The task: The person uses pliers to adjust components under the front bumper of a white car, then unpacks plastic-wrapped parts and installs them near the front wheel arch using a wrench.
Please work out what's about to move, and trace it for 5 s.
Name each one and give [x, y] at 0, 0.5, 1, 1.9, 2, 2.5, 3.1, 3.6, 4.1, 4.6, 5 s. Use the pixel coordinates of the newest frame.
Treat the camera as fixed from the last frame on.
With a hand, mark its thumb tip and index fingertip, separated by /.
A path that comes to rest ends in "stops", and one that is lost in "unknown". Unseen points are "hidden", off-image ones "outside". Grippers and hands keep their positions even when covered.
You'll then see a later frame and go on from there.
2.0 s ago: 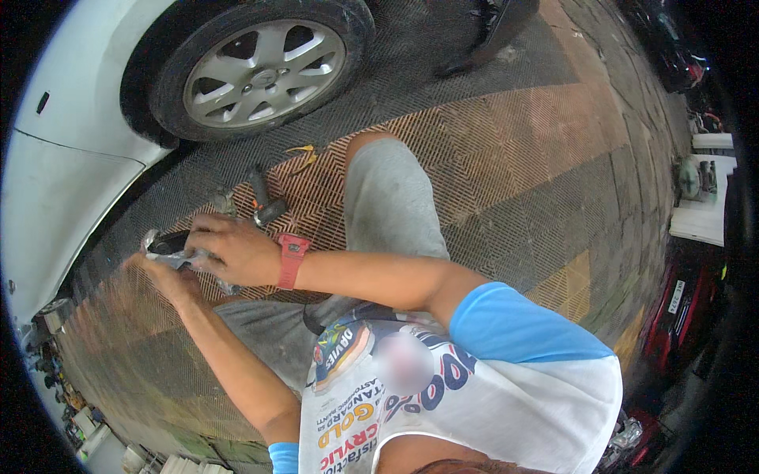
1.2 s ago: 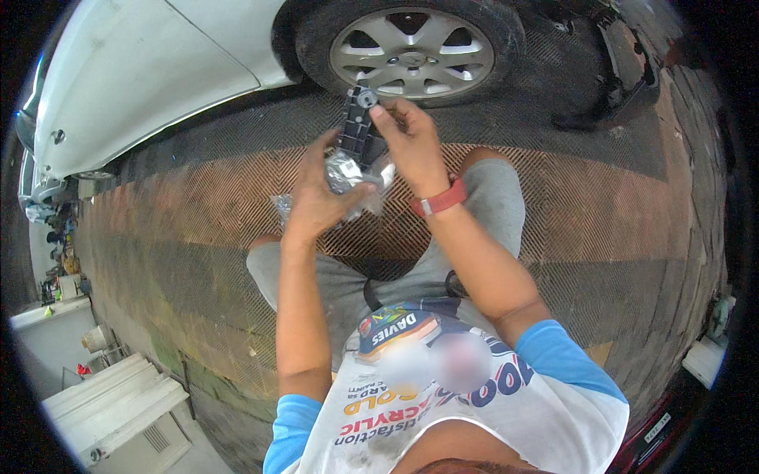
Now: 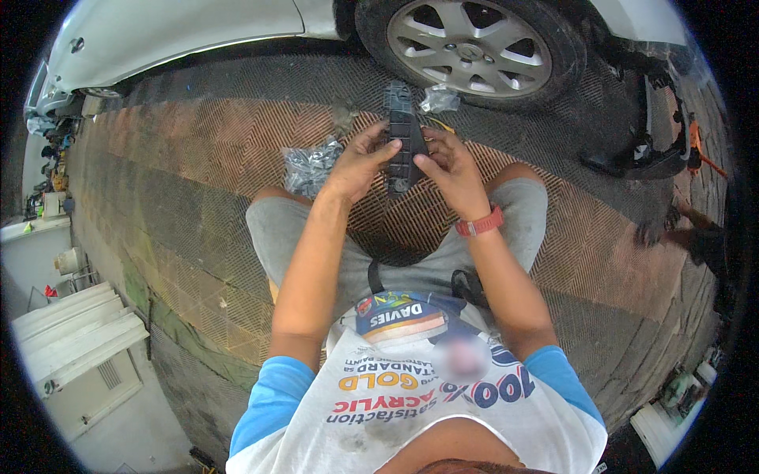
black plastic bumper bracket: [402, 140] [416, 148] [550, 76] [619, 33] [620, 33] [622, 38] [621, 38] [633, 63] [631, 81] [631, 62] [619, 37]
left hand: [394, 137]/[397, 122] [223, 131]/[232, 123] [241, 176]/[231, 169] [237, 185]/[229, 186] [234, 187]/[226, 188] [232, 190]/[221, 196] [230, 192]/[221, 197] [230, 194]/[222, 198] [233, 191]/[227, 195] [235, 188]/[228, 193] [231, 192]/[224, 196]
right hand: [421, 159]/[425, 134] [422, 162]/[427, 156] [558, 94]/[566, 89] [633, 45]/[640, 51] [633, 46]/[640, 52] [638, 54]/[645, 60] [640, 54]/[647, 57] [649, 81]/[653, 83] [642, 100]/[667, 129] [631, 82]/[628, 79] [624, 51]/[626, 55]

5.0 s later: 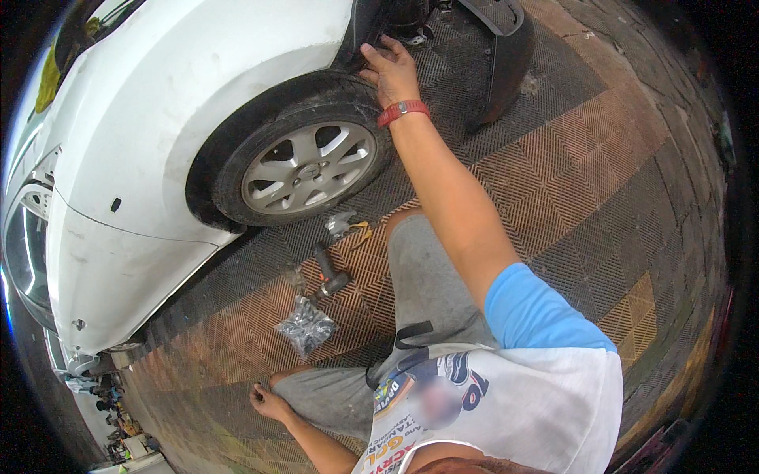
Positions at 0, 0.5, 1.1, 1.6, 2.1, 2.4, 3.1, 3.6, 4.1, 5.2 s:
black plastic bumper bracket: [359, 33] [354, 253] [361, 292] [361, 290] [361, 290] [361, 290] [361, 290] [361, 290] hidden hidden
black plastic bumper bracket: hidden hidden hidden [310, 318] [320, 314] [318, 316] [313, 350] [314, 360] [290, 358] [312, 307]
clear plastic bag with white label: hidden hidden hidden [310, 317] [319, 312] [318, 314] [313, 356] [317, 363] [292, 364] [312, 307]
bunch of plastic-wrapped black parts: [305, 326] [311, 318] [321, 318] [341, 322] [366, 328] [360, 334] [299, 332] [338, 347] [336, 298] [335, 321]
left hand: [254, 385]/[254, 388] [286, 318]/[285, 317] [334, 322]/[316, 331] [338, 343]/[344, 345] [325, 332]/[329, 341] [317, 336]/[317, 352] [307, 332]/[309, 325] [292, 337]/[292, 332] [280, 340]/[281, 316] [332, 333]/[335, 334]
right hand: [363, 48]/[378, 39] [355, 263]/[355, 259] [363, 314]/[365, 297] [356, 318]/[351, 299] [374, 334]/[366, 328] [377, 341]/[365, 344] [334, 349]/[338, 343] [340, 342]/[347, 337] [322, 302]/[316, 292] [320, 301]/[315, 293]

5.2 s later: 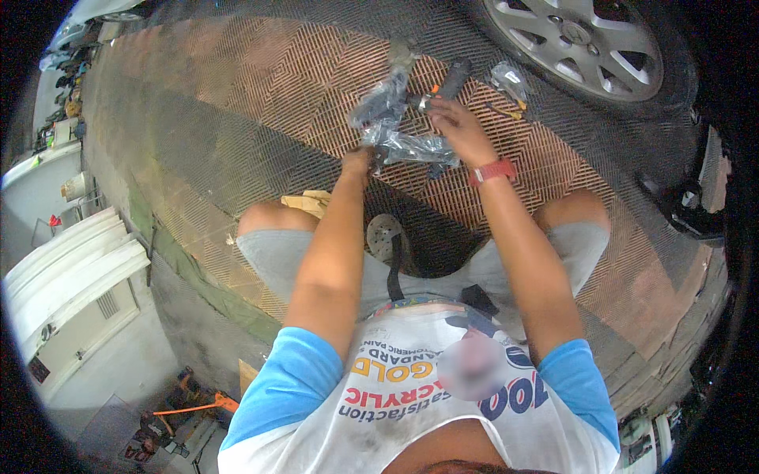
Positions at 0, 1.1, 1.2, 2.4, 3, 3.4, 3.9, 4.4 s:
black plastic bumper bracket: [382, 101] [424, 84] [429, 84] [480, 79] [475, 105] [486, 121] [463, 120] [470, 142]
clear plastic bag with white label: [382, 101] [422, 82] [427, 81] [475, 74] [469, 103] [482, 109] [459, 116] [469, 138]
left hand: [373, 145]/[372, 146] [358, 81]/[367, 82] [360, 82]/[369, 82] [415, 78]/[417, 74] [454, 96]/[435, 56] [454, 106]/[463, 90] [439, 95]/[435, 83] [465, 124]/[479, 97]
right hand: [432, 116]/[431, 103] [466, 78]/[463, 62] [472, 75]/[465, 61] [542, 72]/[536, 72] [487, 107]/[486, 86] [482, 105]/[492, 89] [469, 158]/[491, 100] [469, 173]/[482, 115]

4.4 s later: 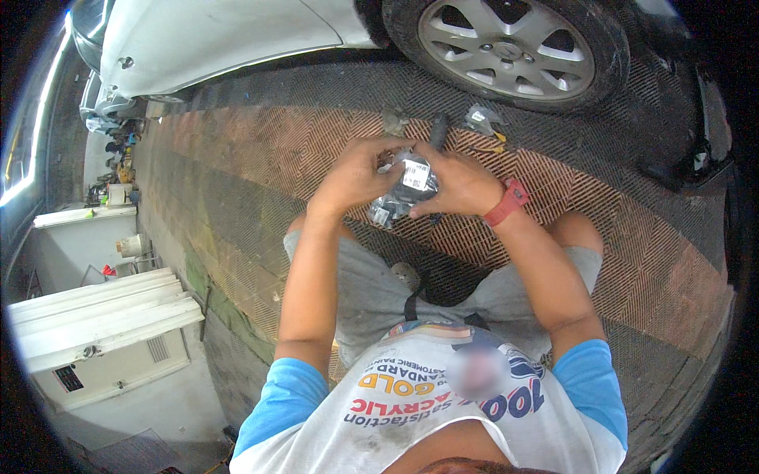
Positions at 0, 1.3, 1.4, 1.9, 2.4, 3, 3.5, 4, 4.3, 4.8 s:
black plastic bumper bracket: [413, 178] [423, 154] [424, 155] [425, 160] [422, 148] [423, 157] [335, 124] [330, 115] [427, 128] [666, 67]
clear plastic bag with white label: [412, 175] [419, 152] [417, 151] [418, 153] [417, 142] [417, 154] [401, 152] [470, 208] [521, 184] [521, 184]
left hand: [402, 165]/[409, 142] [394, 162]/[387, 147] [389, 156]/[381, 143] [392, 159]/[392, 152] [372, 130]/[360, 114] [376, 135]/[368, 128] [289, 123]/[284, 128] [286, 85]/[278, 83] [396, 77]/[390, 66] [319, 192]/[294, 176]
right hand: [421, 203]/[421, 155] [421, 173]/[422, 139] [420, 171]/[422, 142] [426, 138]/[427, 128] [428, 136]/[426, 123] [433, 133]/[436, 135] [438, 160]/[443, 157] [445, 159]/[449, 150] [433, 145]/[440, 108] [666, 80]/[670, 76]

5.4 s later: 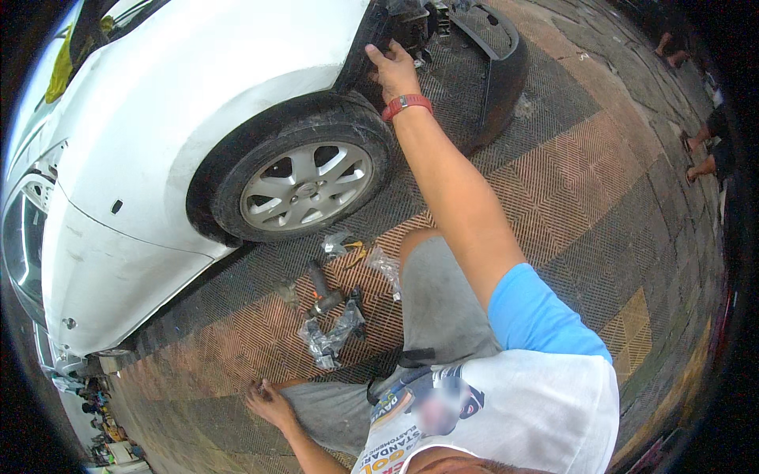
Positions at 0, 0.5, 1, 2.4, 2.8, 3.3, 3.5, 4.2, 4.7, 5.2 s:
black plastic bumper bracket: [365, 45] [366, 44] [366, 47] [380, 44] [377, 42] [360, 45] [357, 47] [360, 48] [372, 58] [379, 56]
left hand: [264, 381]/[255, 386] [266, 387]/[258, 394] [269, 378]/[254, 379] [364, 76]/[359, 81] [359, 76]/[349, 84] [350, 84]/[333, 93] [347, 83]/[331, 93] [352, 79]/[334, 84] [364, 90]/[337, 91] [369, 88]/[339, 88]
right hand: [365, 48]/[389, 42] [375, 39]/[396, 34] [363, 49]/[396, 37] [382, 46]/[411, 43] [376, 43]/[403, 14] [379, 35]/[387, 22] [380, 32]/[386, 23] [381, 29]/[386, 21] [393, 38]/[395, 26] [400, 38]/[400, 25]

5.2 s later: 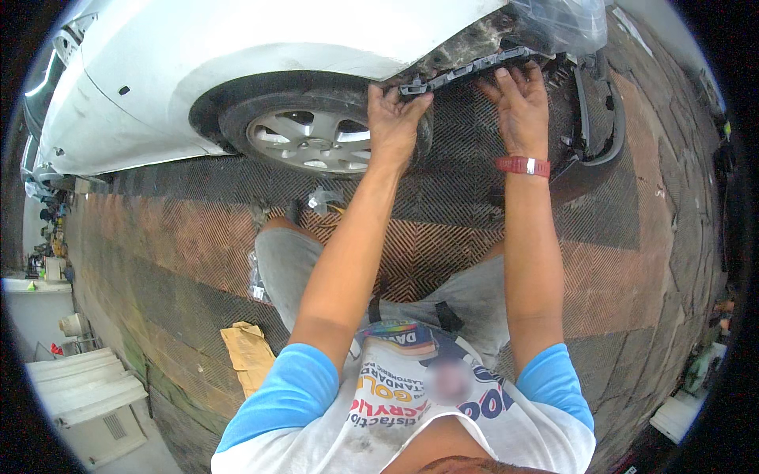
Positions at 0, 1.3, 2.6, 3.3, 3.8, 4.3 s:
black plastic bumper bracket: [465, 70] [448, 53] [399, 237] [394, 234] stops
left hand: [429, 98]/[399, 76] [420, 88]/[405, 72] [273, 246]/[248, 235] [333, 254]/[314, 233] [298, 265]/[267, 240] [328, 356]/[303, 314]
right hand: [500, 70]/[512, 54] [469, 55]/[504, 37] [408, 240]/[434, 229] [390, 255]/[388, 242] [346, 277]/[347, 266] [561, 365]/[566, 343]

